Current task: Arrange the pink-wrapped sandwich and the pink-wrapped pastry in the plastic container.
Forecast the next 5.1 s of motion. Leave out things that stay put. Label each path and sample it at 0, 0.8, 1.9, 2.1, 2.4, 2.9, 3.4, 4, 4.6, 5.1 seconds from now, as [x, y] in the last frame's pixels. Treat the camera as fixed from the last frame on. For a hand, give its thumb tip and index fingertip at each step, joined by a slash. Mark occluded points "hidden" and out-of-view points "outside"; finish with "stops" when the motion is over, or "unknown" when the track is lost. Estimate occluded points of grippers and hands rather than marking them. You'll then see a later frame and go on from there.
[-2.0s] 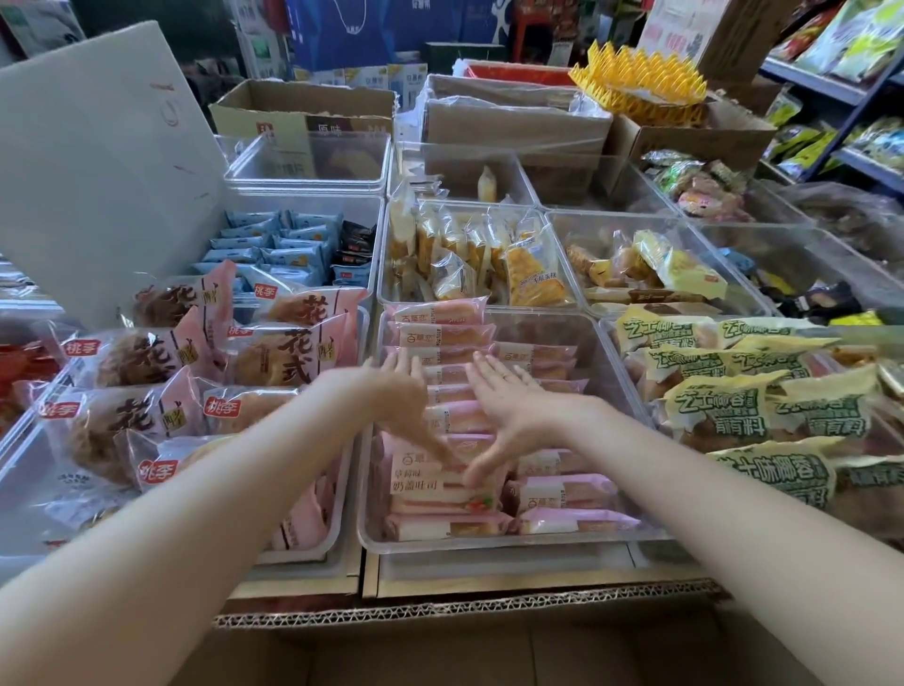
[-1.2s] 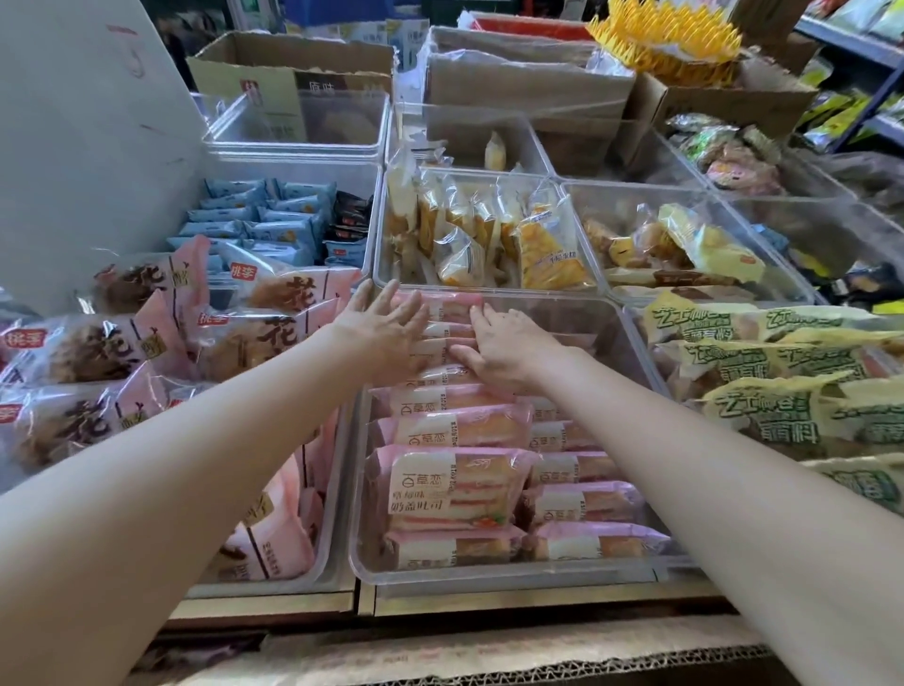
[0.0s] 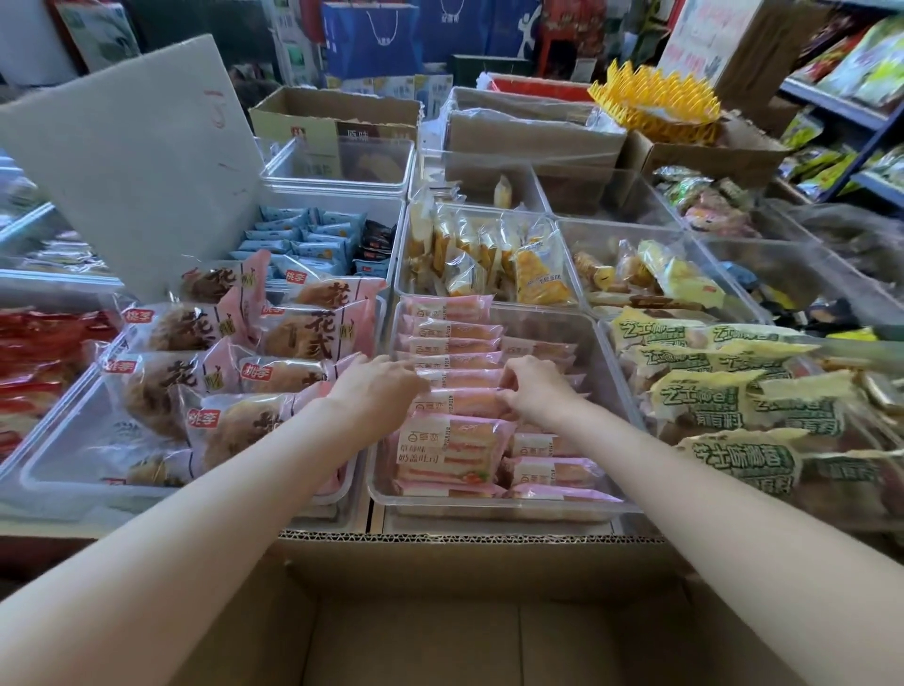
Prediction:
left hand: [399, 387]/[435, 374] [422, 318]/[448, 305] [435, 326]/[453, 295] [439, 328]/[457, 296] [447, 339]/[454, 300] [458, 346]/[456, 298] [396, 430]/[422, 344] [461, 401]/[474, 409] [535, 465]/[535, 460] [548, 469]/[538, 440]
right hand: [496, 389]/[498, 386] [479, 318]/[465, 283] [473, 312]/[471, 314] [474, 316]/[476, 318] [452, 331]/[459, 303] [457, 333]/[472, 287] [478, 467]/[458, 355] [520, 417]/[515, 417] [607, 473]/[591, 475] [593, 496]/[588, 461]

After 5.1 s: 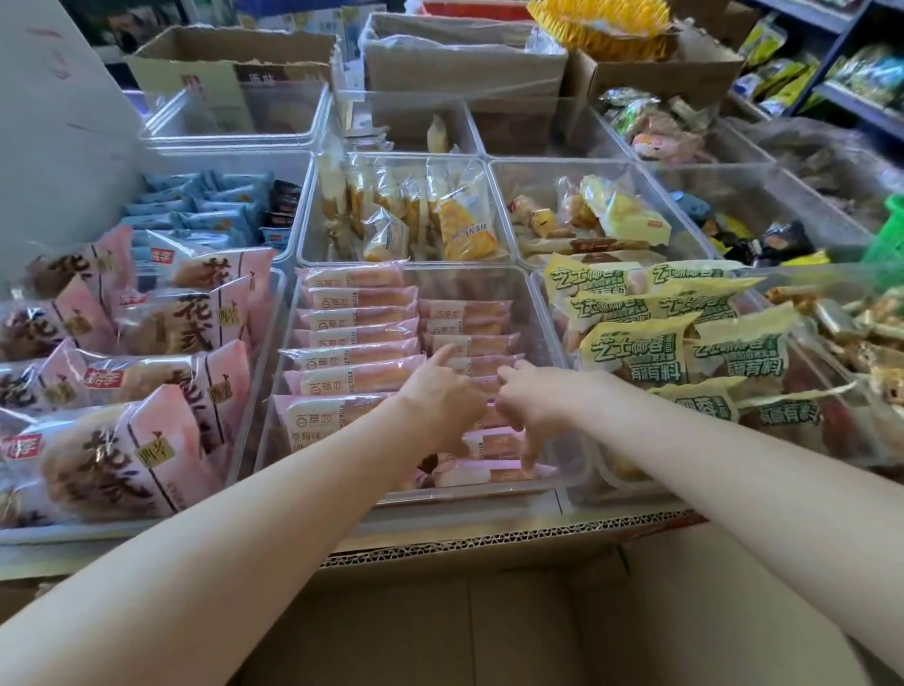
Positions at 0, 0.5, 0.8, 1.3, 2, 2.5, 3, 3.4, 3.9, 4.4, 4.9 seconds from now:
pink-wrapped round pastry: [209, 270] [209, 270] [209, 270] [209, 270] [209, 270] [209, 270] [209, 270] [209, 270] [183, 274] [210, 286] [152, 281]
left hand: [471, 447]/[463, 415] [472, 419]/[483, 404] [391, 319]/[419, 324] [48, 333]/[76, 332] [70, 471]/[127, 397] [45, 372]/[99, 328] [66, 294]/[114, 270] [146, 369]/[172, 310] [117, 271]/[152, 243] [174, 304]/[205, 254] [137, 271]/[168, 246]
right hand: [523, 470]/[520, 431] [529, 418]/[509, 406] [491, 309]/[459, 324] [88, 395]/[133, 346] [133, 491]/[160, 398] [128, 380]/[159, 337] [156, 313]/[168, 259] [203, 348]/[184, 295] [195, 289]/[190, 220] [256, 285]/[239, 245] [237, 281]/[239, 249]

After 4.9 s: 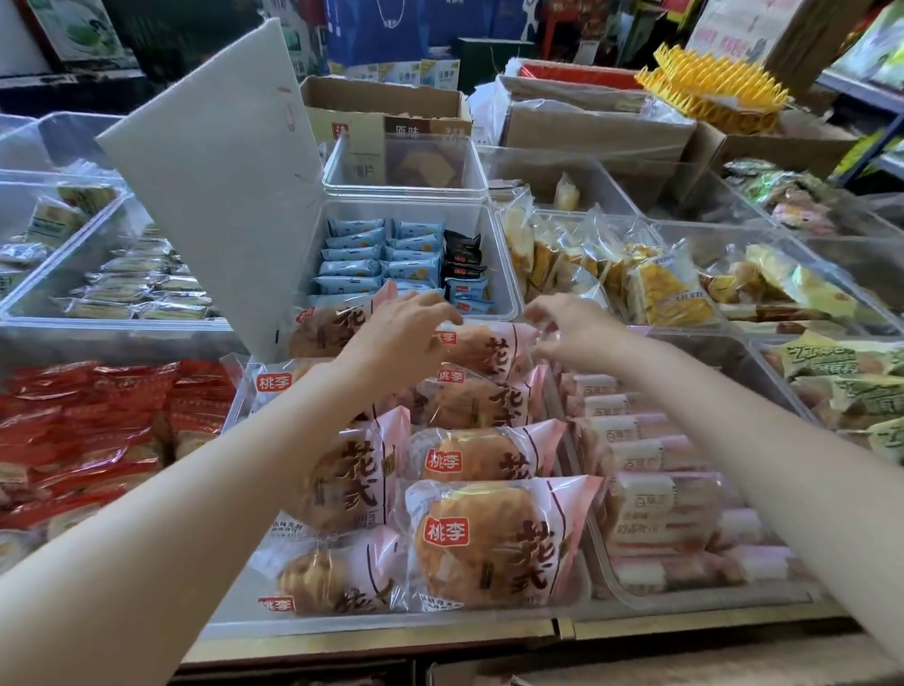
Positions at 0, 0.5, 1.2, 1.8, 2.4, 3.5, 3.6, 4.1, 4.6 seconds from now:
left hand: [445, 334]/[464, 309] [447, 409]/[440, 364] [454, 472]/[453, 414] [439, 466]/[408, 420] [483, 430]/[475, 337] [498, 403]/[476, 392] [496, 481]/[484, 448] [458, 556]/[470, 448] [412, 457]/[409, 361]
right hand: [530, 346]/[516, 313] [512, 389]/[509, 377] [506, 472]/[490, 418] [504, 450]/[462, 349] [484, 452]/[487, 332] [491, 393]/[498, 334] [490, 471]/[488, 428] [525, 562]/[468, 447] [432, 492]/[410, 389]

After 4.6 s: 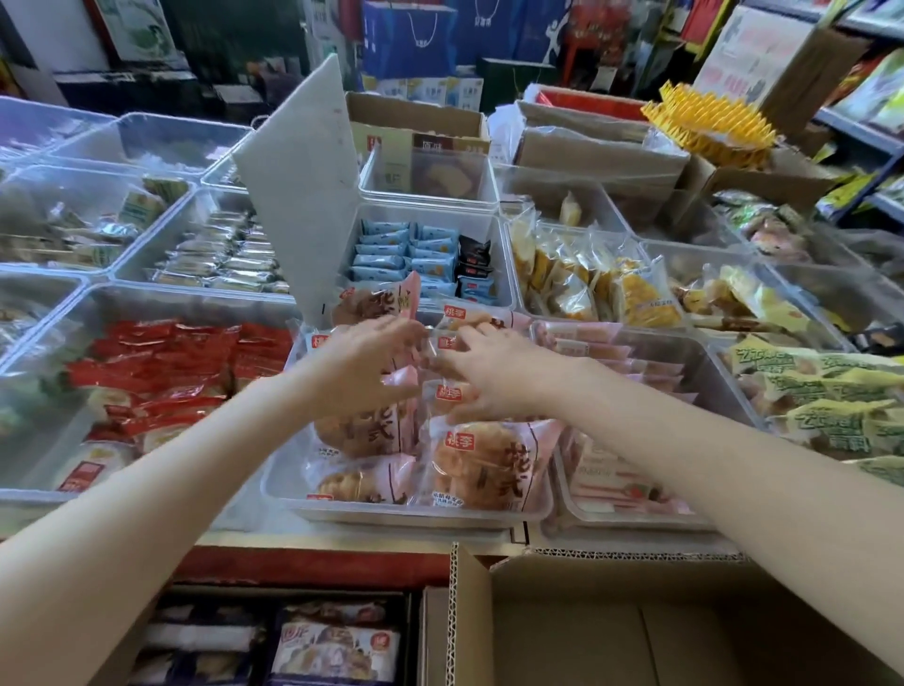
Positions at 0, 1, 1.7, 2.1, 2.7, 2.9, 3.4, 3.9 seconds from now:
left hand: [429, 389]/[431, 326] [318, 438]/[355, 444] [360, 425]/[383, 429] [326, 401]/[333, 367] [368, 382]/[364, 332] [351, 347]/[359, 327] [347, 363]/[380, 325] [356, 362]/[389, 302]
right hand: [441, 414]/[430, 347] [371, 392]/[385, 351] [360, 397]/[383, 389] [359, 406]/[366, 378] [375, 349]/[352, 332] [372, 311]/[365, 270] [384, 319]/[351, 286] [406, 293]/[390, 272]

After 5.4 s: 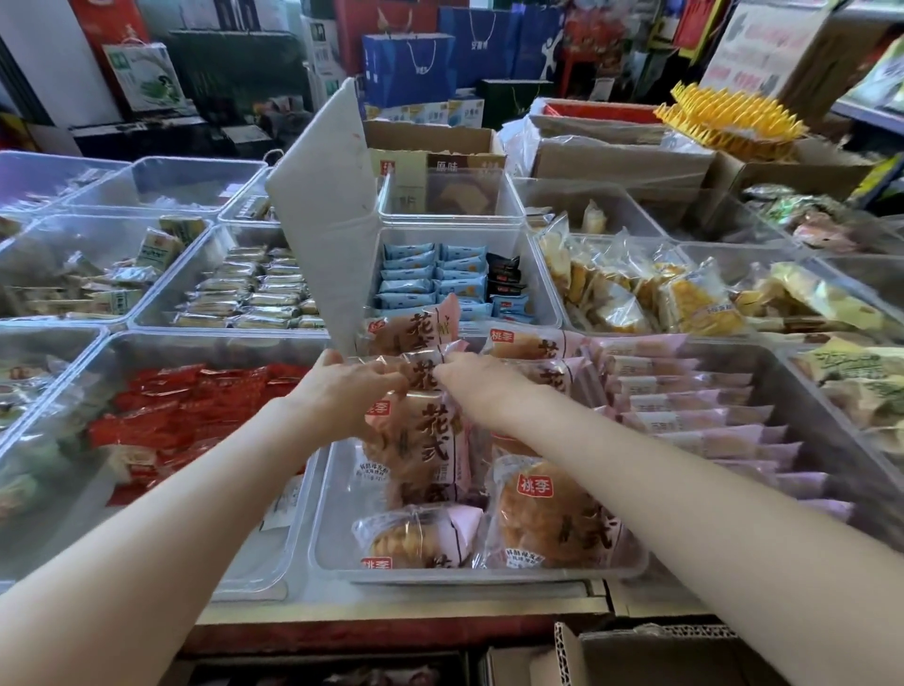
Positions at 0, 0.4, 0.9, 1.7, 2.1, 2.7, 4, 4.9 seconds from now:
left hand: [390, 440]/[409, 391] [379, 470]/[409, 354] [419, 362]/[410, 302] [478, 406]/[488, 361] [591, 438]/[554, 392] [538, 403]/[510, 356] [550, 372]/[532, 357] [696, 541]/[698, 470]
right hand: [472, 386]/[444, 385] [456, 443]/[430, 376] [447, 336]/[425, 284] [531, 393]/[517, 340] [586, 434]/[576, 398] [551, 395]/[559, 353] [570, 370]/[560, 332] [742, 474]/[707, 427]

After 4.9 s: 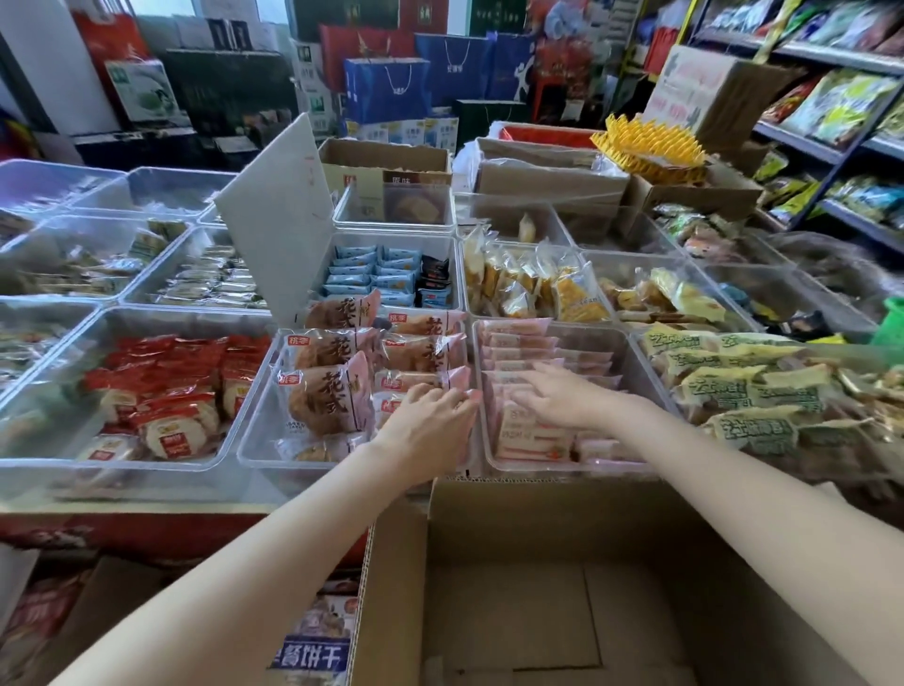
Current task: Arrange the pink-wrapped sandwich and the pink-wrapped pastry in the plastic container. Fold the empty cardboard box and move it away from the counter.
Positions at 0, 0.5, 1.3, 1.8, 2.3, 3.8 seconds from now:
brown cardboard box with red print: [565, 587] [565, 587] [566, 626] outside outside outside
left hand: [467, 426]/[483, 388] [532, 477]/[541, 452] outside unknown
right hand: [509, 391]/[510, 369] [610, 502]/[596, 463] outside unknown

